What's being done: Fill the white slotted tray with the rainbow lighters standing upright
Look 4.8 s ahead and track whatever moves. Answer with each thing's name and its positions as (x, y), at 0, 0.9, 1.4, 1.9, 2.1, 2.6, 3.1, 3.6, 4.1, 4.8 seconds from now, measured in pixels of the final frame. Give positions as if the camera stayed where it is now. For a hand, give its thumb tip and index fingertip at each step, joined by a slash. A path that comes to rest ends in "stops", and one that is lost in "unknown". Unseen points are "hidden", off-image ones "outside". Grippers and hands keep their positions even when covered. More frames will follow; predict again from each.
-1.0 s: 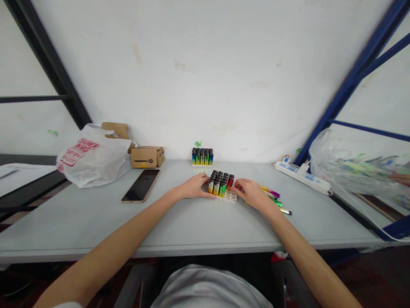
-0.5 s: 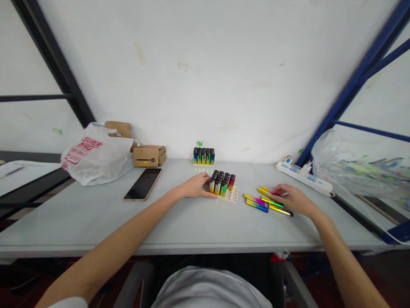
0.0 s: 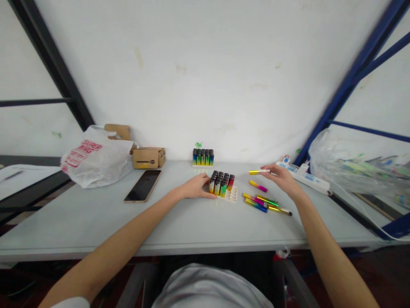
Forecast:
white and gold lighter: (260, 172) hidden hidden (241, 178) (241, 180) (233, 188) (231, 188) stops
magenta and gold lighter: (258, 186) (258, 186) (258, 186) (258, 186) (258, 186) (258, 186) (258, 186) (258, 186) (253, 183) (247, 181)
magenta and gold lighter: (254, 199) (254, 199) (254, 199) (254, 199) (254, 199) (254, 199) (254, 199) (254, 199) (254, 199) (247, 184)
blue and gold lighter: (256, 205) (256, 205) (256, 205) (256, 205) (256, 205) (256, 205) (256, 205) (256, 205) (256, 205) (247, 187)

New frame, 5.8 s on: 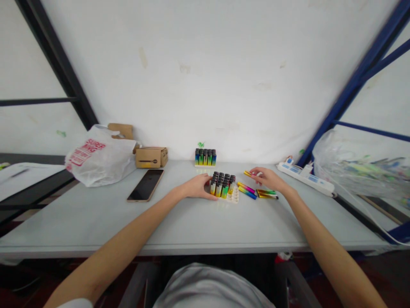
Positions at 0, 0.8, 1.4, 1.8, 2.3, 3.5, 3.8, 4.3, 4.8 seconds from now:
magenta and gold lighter: (252, 175) (247, 172) (246, 175) (245, 175) (235, 186) (231, 187) stops
magenta and gold lighter: (247, 187) (247, 187) (247, 187) hidden hidden (248, 186) (251, 174) (252, 172) (255, 174)
right hand: (250, 177)/(249, 176) (244, 163)/(242, 171) (239, 171)/(244, 181) (239, 171)/(240, 177) (232, 186)/(240, 193) (243, 186)/(247, 188) (247, 174)/(245, 173) (250, 167)/(246, 172) (245, 169)/(252, 182)

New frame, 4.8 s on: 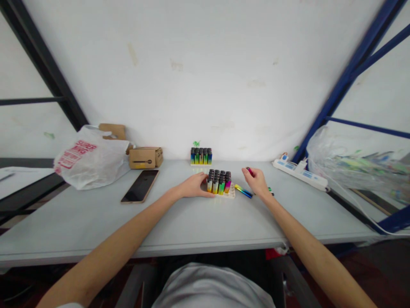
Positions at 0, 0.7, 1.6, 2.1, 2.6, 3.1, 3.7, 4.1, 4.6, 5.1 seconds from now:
magenta and gold lighter: (250, 172) (240, 178) (231, 185) (227, 188) stops
blue and gold lighter: (243, 191) (243, 191) (244, 191) (244, 191) (245, 175) (243, 170) (245, 173) (238, 177) (234, 178) (233, 179)
right hand: (241, 167)/(248, 179) (236, 172)/(238, 178) (225, 191)/(230, 192) (241, 189)/(244, 188) (239, 174)/(243, 175) (239, 169)/(237, 172) (237, 171)/(243, 180) (235, 173)/(235, 178) (233, 176)/(234, 177) (233, 183)/(231, 180)

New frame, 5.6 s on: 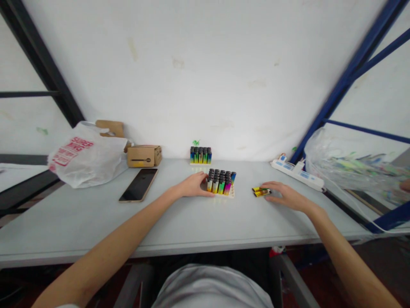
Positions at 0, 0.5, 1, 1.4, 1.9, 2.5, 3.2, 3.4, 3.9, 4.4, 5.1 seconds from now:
white and gold lighter: (262, 193) (248, 192) (245, 163) (245, 173) (245, 169) (244, 172) (241, 172) (237, 177) (234, 180) stops
green and gold lighter: (260, 189) (244, 188) (243, 187) (243, 187) (243, 187) (243, 187) (243, 187) (243, 187) (243, 187) (243, 187) (247, 177)
right hand: (264, 195)/(259, 188) (251, 193)/(246, 192) (246, 156)/(248, 165) (245, 163)/(244, 170) (242, 164)/(243, 173) (236, 171)/(244, 179) (236, 170)/(238, 175) (236, 172)/(243, 180) (233, 179)/(241, 185) (230, 180)/(234, 184) (245, 178)/(246, 176)

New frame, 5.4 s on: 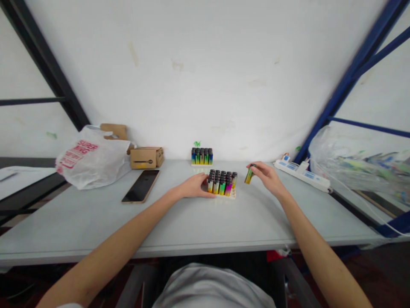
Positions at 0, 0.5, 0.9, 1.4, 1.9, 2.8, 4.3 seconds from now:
white slotted lighter tray: (222, 188) (222, 187) (222, 188) (222, 187) (222, 187) (213, 177) (217, 179)
full tray of rainbow lighters: (202, 157) (202, 157) (202, 157) (202, 157) (202, 157) (202, 157) (220, 162)
green and gold lighter: (250, 174) (247, 175) (245, 178) (238, 184) (235, 184) (228, 175) (228, 175)
left hand: (216, 197)/(209, 185) (216, 197)/(210, 185) (216, 197)/(210, 185) (216, 197)/(210, 185) (216, 197)/(210, 184) (209, 187)/(204, 175) (216, 189)/(205, 185)
right hand: (251, 168)/(247, 168) (238, 173)/(245, 182) (235, 177)/(243, 185) (235, 176)/(244, 185) (233, 179)/(243, 187) (232, 188)/(236, 191) (217, 189)/(222, 173)

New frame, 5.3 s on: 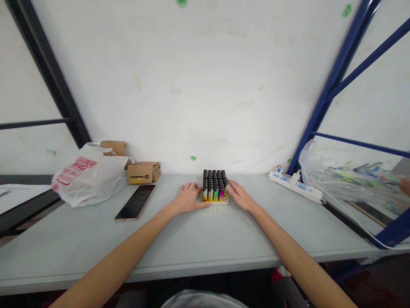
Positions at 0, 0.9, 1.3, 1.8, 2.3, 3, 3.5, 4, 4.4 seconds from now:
white slotted lighter tray: (215, 194) (215, 193) (216, 193) (195, 178) (189, 172) stops
full tray of rainbow lighters: (215, 176) (222, 178) (242, 185) (239, 189) (240, 190) (231, 192) (228, 194) (223, 198) (222, 200)
left hand: (211, 204)/(203, 192) (210, 204)/(204, 188) (211, 204)/(205, 190) (193, 188)/(186, 181) (186, 181)/(179, 176) (214, 195)/(210, 179) (223, 209)/(215, 180) (222, 212)/(209, 176) (221, 210)/(211, 175)
right hand: (226, 185)/(223, 178) (213, 172)/(212, 175) (233, 173)/(233, 176) (227, 177)/(230, 174) (226, 185)/(230, 173) (216, 179)/(227, 178) (218, 175)/(226, 186) (217, 183)/(218, 180) (216, 176)/(219, 180)

